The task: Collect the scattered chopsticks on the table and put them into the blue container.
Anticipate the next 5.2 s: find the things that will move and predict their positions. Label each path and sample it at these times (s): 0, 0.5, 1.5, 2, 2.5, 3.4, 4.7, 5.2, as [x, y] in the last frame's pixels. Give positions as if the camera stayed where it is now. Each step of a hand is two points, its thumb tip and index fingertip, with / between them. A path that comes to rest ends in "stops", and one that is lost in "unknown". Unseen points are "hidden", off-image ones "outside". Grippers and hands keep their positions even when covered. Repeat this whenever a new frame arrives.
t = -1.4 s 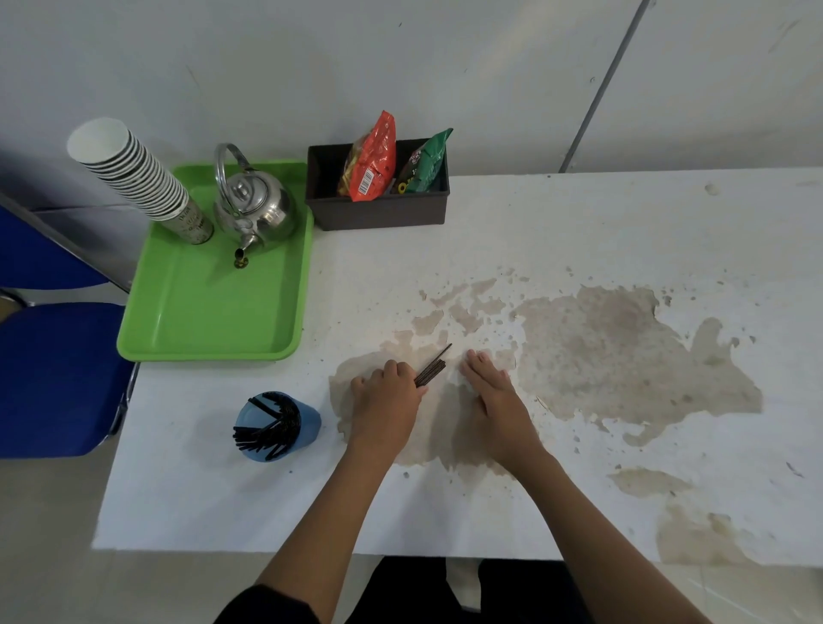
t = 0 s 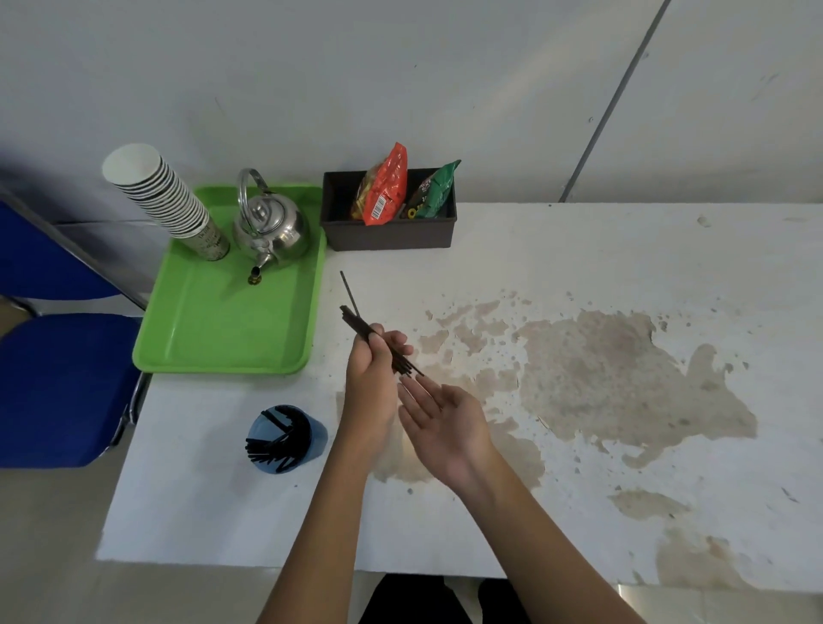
bundle of black chopsticks: [378, 342] [373, 337] [353, 367] [295, 396] [175, 423] [236, 427] hidden hidden
single black chopstick: [358, 313] [352, 301] [392, 305] [305, 391] hidden hidden hidden hidden
left hand: [373, 333]/[393, 334] [376, 329]/[394, 318] [355, 355]/[370, 343] [293, 374]/[316, 357] [168, 412]/[182, 404] [234, 423]/[255, 405] [254, 438]/[222, 400] [301, 473]/[251, 427]
right hand: [434, 391]/[408, 377] [418, 353]/[387, 343] [386, 265]/[389, 264] [285, 375]/[292, 369] [276, 418]/[274, 399] [289, 432]/[285, 419] [262, 443]/[254, 405] [253, 456]/[245, 402]

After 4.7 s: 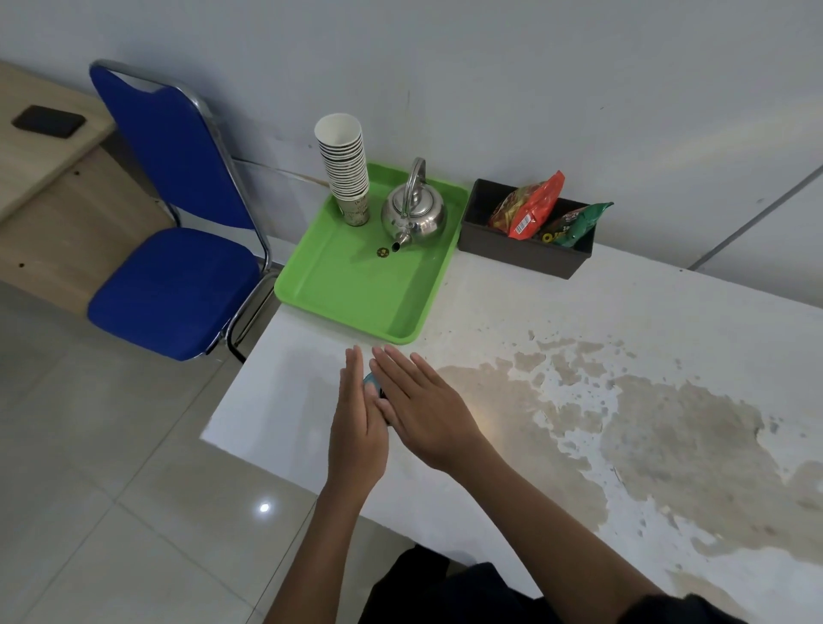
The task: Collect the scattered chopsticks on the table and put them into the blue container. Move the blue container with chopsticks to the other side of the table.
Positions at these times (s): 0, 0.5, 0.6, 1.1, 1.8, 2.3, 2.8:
blue cup of chopsticks: [375, 390] [375, 390] [375, 390] [432, 375] [653, 284] [620, 243] [634, 244]
left hand: [371, 387]/[358, 345] [394, 432]/[364, 377] [411, 429]/[372, 374] [430, 410]/[417, 356] [577, 346]/[550, 302] [568, 350]/[545, 306] [575, 323]/[554, 289]
right hand: [382, 394]/[378, 359] [375, 401]/[377, 354] [372, 416]/[385, 353] [408, 401]/[440, 349] [629, 291]/[668, 265] [603, 245]/[632, 228] [644, 265]/[666, 236]

